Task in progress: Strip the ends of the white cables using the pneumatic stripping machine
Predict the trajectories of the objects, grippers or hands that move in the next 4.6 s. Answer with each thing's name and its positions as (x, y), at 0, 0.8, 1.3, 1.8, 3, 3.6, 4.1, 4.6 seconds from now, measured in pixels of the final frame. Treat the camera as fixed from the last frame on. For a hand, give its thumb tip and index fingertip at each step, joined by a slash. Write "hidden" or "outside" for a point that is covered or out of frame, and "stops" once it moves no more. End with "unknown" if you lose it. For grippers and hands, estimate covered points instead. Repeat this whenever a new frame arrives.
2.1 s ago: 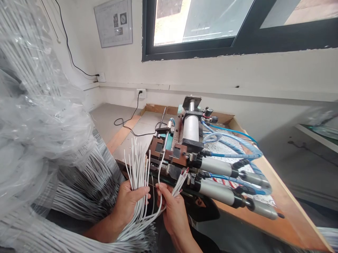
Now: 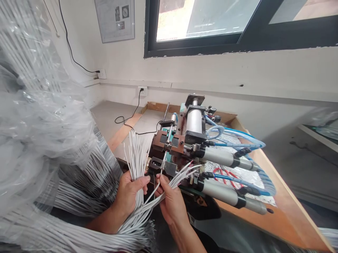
large bundle of white cables: (138, 176) (129, 193) (121, 196) (132, 191) (134, 169) (134, 170) (136, 190) (125, 183)
small bunch of stripped white cables: (175, 182) outside outside outside (179, 197) (175, 189) (166, 223) (170, 238)
left hand: (148, 177)/(146, 175) (142, 200)/(140, 196) (127, 196)/(126, 193) (148, 203)/(145, 201) (148, 173)/(144, 174) (147, 174)/(143, 176) (152, 195)/(147, 191) (136, 177)/(132, 177)
right hand: (160, 178)/(157, 179) outside outside outside (165, 186)/(165, 186) (162, 179)/(160, 182) (152, 221)/(149, 220) (178, 229)/(182, 228)

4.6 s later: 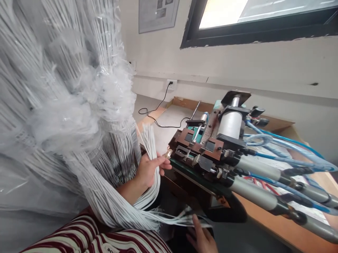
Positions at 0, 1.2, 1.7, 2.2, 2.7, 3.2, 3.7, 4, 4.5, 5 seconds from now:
large bundle of white cables: (153, 159) (159, 164) (163, 161) (165, 163) (166, 159) (167, 162) (166, 163) (168, 166) (165, 165) (163, 165)
small bunch of stripped white cables: hidden (183, 168) (187, 166) (197, 172) (203, 170) (201, 175) (201, 171) (200, 172) (203, 172) (201, 178)
left hand: (164, 156)/(159, 156) (169, 170)/(167, 169) (173, 168)/(171, 167) (173, 170)/(174, 171) (176, 165)/(175, 165) (177, 169)/(176, 169) (177, 170)/(174, 168) (178, 175)/(177, 174) (175, 171)/(173, 170) (172, 170)/(173, 169)
right hand: (195, 215)/(198, 216) (185, 167)/(181, 169) (189, 162)/(185, 164) (182, 165)/(177, 165) (188, 159)/(182, 162) (184, 163)/(180, 163) (187, 160)/(182, 162) (184, 163)/(178, 164) (188, 163)/(183, 164) (185, 166)/(180, 166)

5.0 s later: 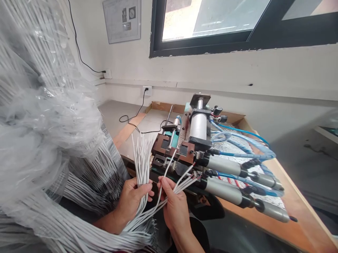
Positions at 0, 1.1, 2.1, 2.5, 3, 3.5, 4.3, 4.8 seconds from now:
small bunch of stripped white cables: (178, 188) (180, 192) (179, 189) (177, 180) (181, 195) (180, 193) hidden hidden
small bunch of stripped white cables: hidden hidden hidden hidden hidden hidden (157, 180) (165, 174)
left hand: (151, 185)/(152, 183) (152, 188)/(152, 187) (153, 188)/(154, 187) (154, 190)/(152, 188) (151, 185)/(151, 188) (150, 184)/(151, 185) (155, 190)/(154, 190) (151, 182)/(153, 181)
right hand: (163, 178)/(159, 178) (164, 182)/(161, 184) (163, 183)/(160, 183) (161, 176)/(156, 176) (164, 187)/(160, 189) (162, 187)/(162, 196) (158, 190)/(156, 186) (166, 175)/(161, 175)

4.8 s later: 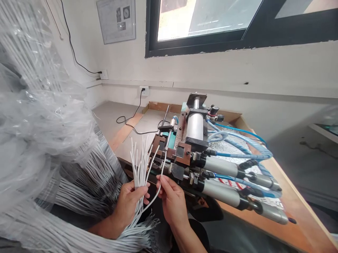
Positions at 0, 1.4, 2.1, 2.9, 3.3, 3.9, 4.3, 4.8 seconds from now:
large bundle of white cables: (140, 183) (138, 184) (139, 181) (140, 177) (138, 180) (140, 179) (137, 181) (132, 177)
small bunch of stripped white cables: (161, 177) (169, 183) (179, 186) (180, 183) (176, 180) (180, 187) (174, 181) (182, 195)
left hand: (147, 186)/(149, 185) (150, 188)/(148, 189) (150, 184)/(148, 184) (149, 182)/(149, 179) (150, 185)/(146, 180) (149, 181)/(149, 180) (150, 185)/(144, 184) (142, 177)/(141, 184)
right hand: (162, 178)/(157, 178) (155, 177)/(151, 179) (164, 177)/(163, 186) (161, 175)/(160, 177) (160, 173)/(155, 174) (161, 179)/(160, 179) (159, 174)/(155, 174) (159, 186)/(157, 185)

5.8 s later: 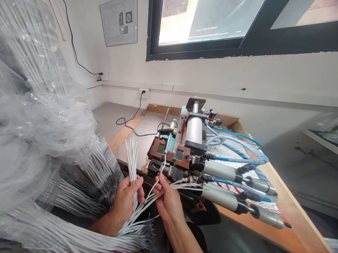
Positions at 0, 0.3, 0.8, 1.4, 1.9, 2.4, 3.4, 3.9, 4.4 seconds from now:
large bundle of white cables: (133, 179) (133, 178) (133, 179) (130, 185) (138, 192) (142, 202) (137, 205) (126, 185) (128, 174)
small bunch of stripped white cables: (176, 186) (177, 186) (177, 185) (174, 200) (171, 220) (179, 218) (178, 235) (163, 233) (175, 192)
left hand: (142, 178)/(142, 180) (143, 178)/(141, 181) (142, 179)/(141, 182) (142, 182)/(144, 182) (151, 195)/(152, 193) (156, 212)/(155, 210) (148, 208)/(150, 214) (139, 184)/(139, 184) (138, 170)/(141, 171)
right hand: (159, 173)/(160, 174) (160, 172)/(161, 177) (159, 172)/(160, 177) (154, 193)/(152, 191) (150, 215)/(147, 214) (159, 205)/(161, 221) (171, 208)/(173, 225) (146, 222)/(146, 232) (161, 179)/(158, 180)

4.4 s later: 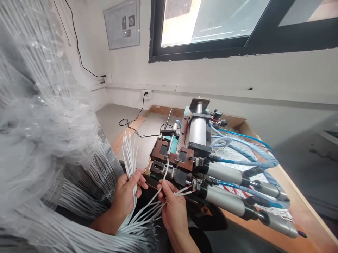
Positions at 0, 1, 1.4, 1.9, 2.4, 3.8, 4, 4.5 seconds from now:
large bundle of white cables: (130, 174) (135, 175) (137, 186) (135, 182) (136, 190) (139, 184) stops
small bunch of stripped white cables: (178, 194) (180, 190) (168, 227) hidden hidden hidden hidden hidden
single white cable: hidden hidden hidden hidden hidden (164, 182) (163, 182) (173, 189)
left hand: (140, 171)/(144, 172) (146, 177)/(147, 178) (149, 187)/(149, 188) (141, 180)/(146, 181) (141, 189)/(140, 187) (150, 189)/(148, 188) stops
right hand: (163, 181)/(161, 181) (162, 179)/(163, 186) (149, 215)/(148, 219) (161, 227)/(165, 229) (141, 213)/(132, 223) (161, 187)/(158, 189) (161, 185)/(159, 190) (157, 185)/(155, 185)

